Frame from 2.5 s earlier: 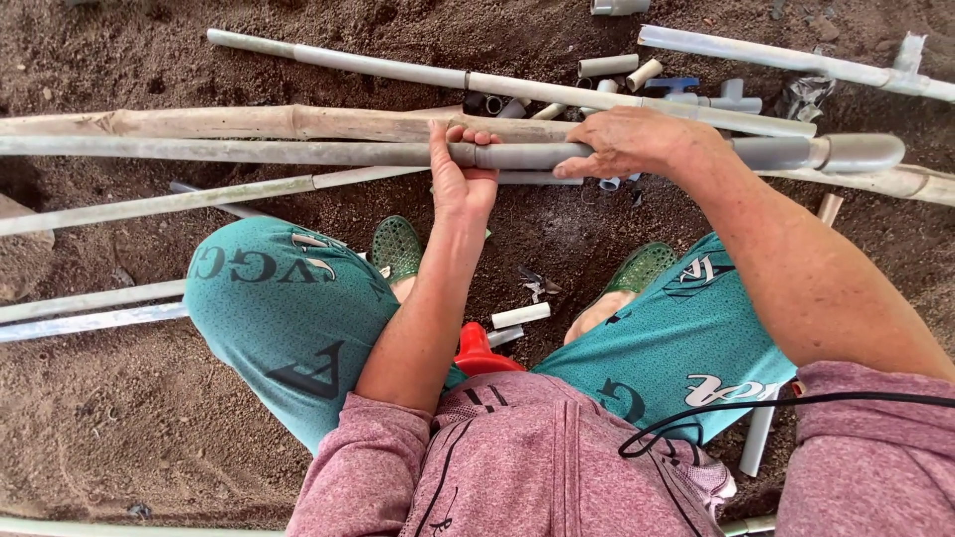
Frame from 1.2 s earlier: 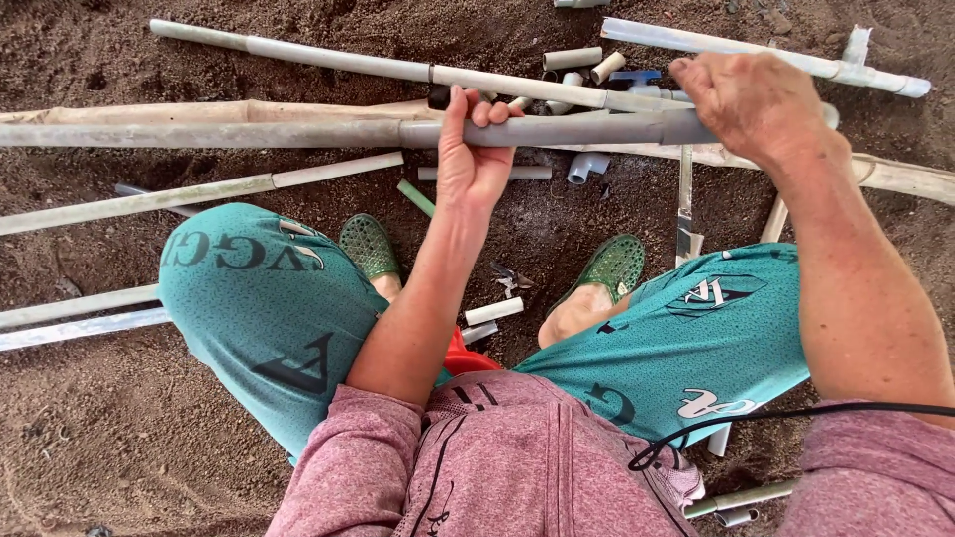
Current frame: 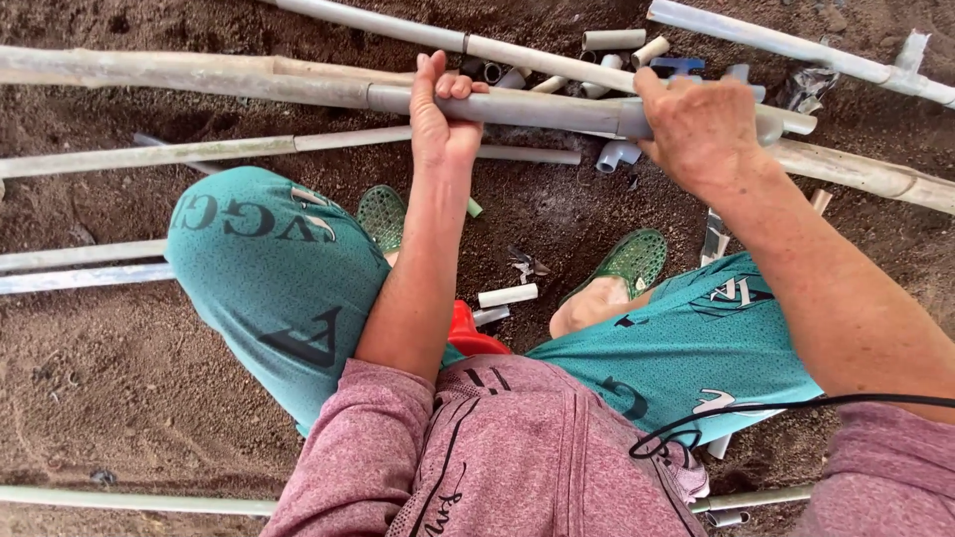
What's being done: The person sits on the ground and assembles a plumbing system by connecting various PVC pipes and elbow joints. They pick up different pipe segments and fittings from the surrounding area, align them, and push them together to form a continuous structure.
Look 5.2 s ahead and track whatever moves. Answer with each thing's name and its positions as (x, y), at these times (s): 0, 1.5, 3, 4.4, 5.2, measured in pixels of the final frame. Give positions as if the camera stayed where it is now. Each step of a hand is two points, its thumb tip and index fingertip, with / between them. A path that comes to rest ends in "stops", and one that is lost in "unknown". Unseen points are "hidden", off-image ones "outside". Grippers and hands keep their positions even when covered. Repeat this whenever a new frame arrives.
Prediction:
long grey PVC pipe with elbow end: (380, 97) (444, 108) (434, 117) (407, 116) (415, 129)
left hand: (419, 55)/(430, 56) (402, 66)/(416, 85) (369, 79)/(403, 76) (522, 136)/(520, 113) (517, 151)/(513, 143)
right hand: (644, 129)/(663, 94) (573, 127)/(566, 96) (539, 130)/(545, 116) (559, 130)/(576, 100) (624, 153)/(631, 127)

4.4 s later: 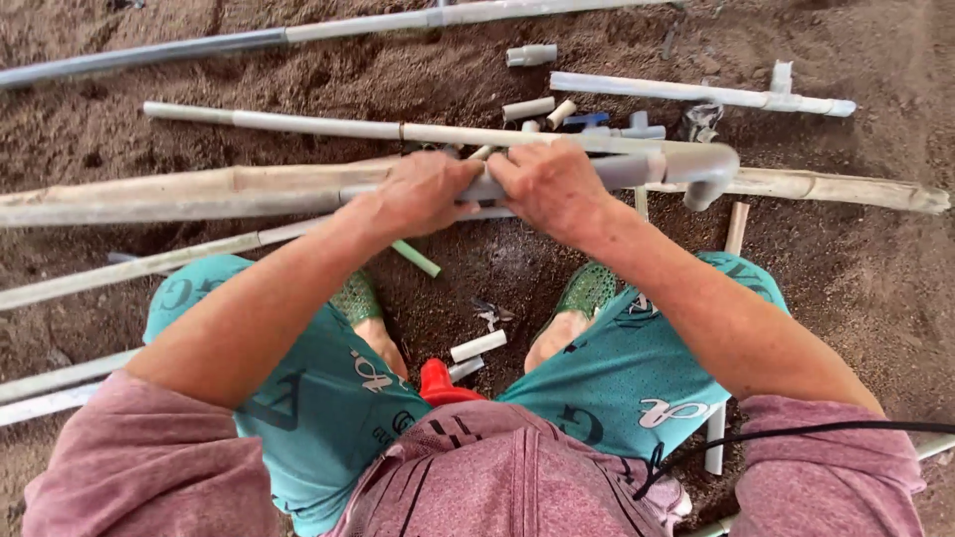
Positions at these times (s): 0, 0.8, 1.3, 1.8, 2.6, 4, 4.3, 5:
long grey PVC pipe with elbow end: (358, 197) (367, 207) (374, 197) (372, 206) (359, 205) (318, 173) (333, 180) (322, 183)
left hand: (467, 201)/(462, 182) (465, 215)/(461, 207) (457, 203)/(457, 193) (451, 219)/(453, 214) (445, 215)/(446, 203) (477, 174)/(467, 147) (498, 164)/(493, 145) (476, 178)/(474, 160)
right hand: (498, 193)/(508, 167) (559, 207)/(562, 183) (544, 216)/(551, 178) (551, 199)/(555, 184) (545, 202)/(541, 185) (522, 112)/(503, 91) (534, 183)/(529, 121) (523, 141)/(525, 127)

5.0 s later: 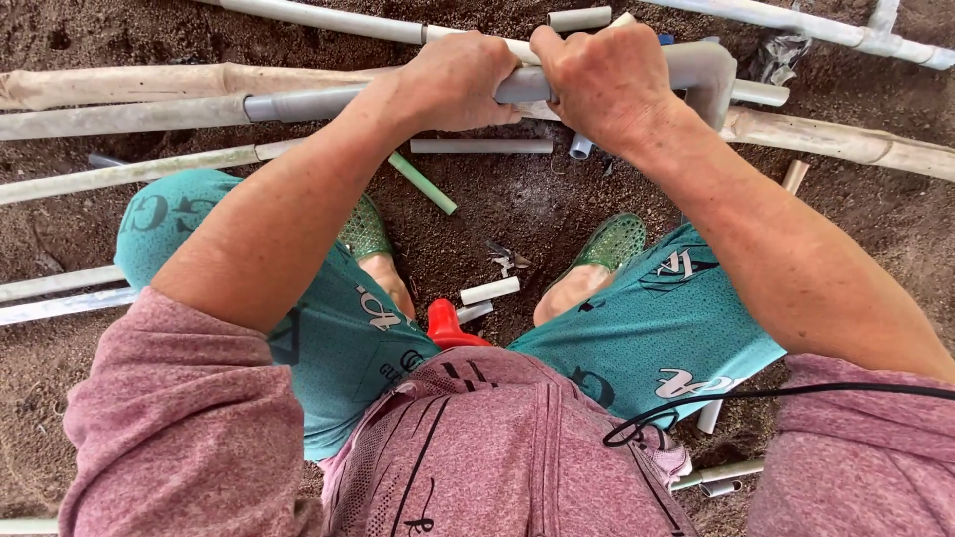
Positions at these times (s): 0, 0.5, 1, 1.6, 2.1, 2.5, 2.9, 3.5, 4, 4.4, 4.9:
long grey PVC pipe with elbow end: (328, 103) (334, 120) (319, 120) (333, 121) (313, 115) (327, 98) (323, 111) (335, 102) (329, 104) (324, 114) (317, 122)
left hand: (503, 113)/(503, 91) (492, 114)/(495, 107) (485, 135)/(486, 123) (496, 115)/(502, 115) (481, 146)/(488, 137) (492, 95)/(493, 86) (481, 111)/(489, 108) (536, 104)/(521, 79) (529, 117)/(519, 93) (531, 151)/(518, 130) (510, 122)/(504, 111)
right hand: (561, 71)/(567, 53) (568, 136)/(565, 116) (557, 70)/(558, 69) (569, 146)/(567, 126) (548, 71)/(541, 42) (571, 69)/(569, 65) (554, 64)/(566, 65) (577, 54)/(570, 22) (569, 54)/(564, 20) (554, 62)/(558, 34) (571, 121)/(571, 80)

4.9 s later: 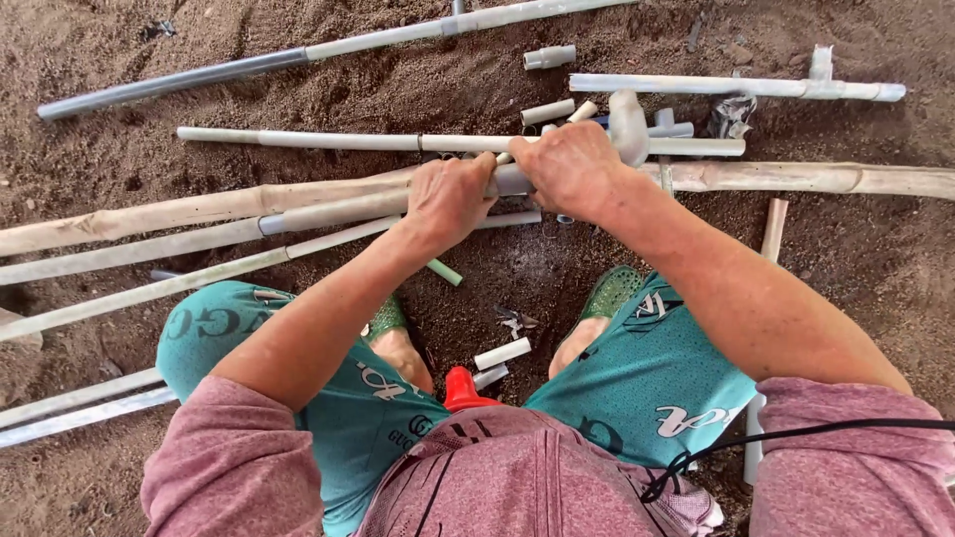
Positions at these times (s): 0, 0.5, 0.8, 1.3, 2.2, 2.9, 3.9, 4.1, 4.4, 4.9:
long grey PVC pipe with elbow end: (321, 213) (322, 202) (321, 211) (319, 210) (326, 217) (337, 206) (363, 211) (361, 221) (377, 223) (366, 235)
left hand: (488, 191)/(481, 183) (492, 193)/(476, 177) (487, 199)/(478, 180) (482, 193)/(475, 169) (477, 205)/(474, 193) (491, 206)/(470, 195) (483, 205)/(477, 190) (491, 213)/(484, 195) (531, 211)/(509, 196) (526, 223)/(516, 198)
right hand: (539, 185)/(533, 152) (529, 154)/(529, 150) (530, 155)/(528, 160) (521, 157)/(531, 164) (516, 214)/(522, 182) (517, 158)/(511, 148) (531, 166)/(540, 145) (555, 154)/(561, 136) (639, 71)/(632, 64) (555, 216)/(545, 227)

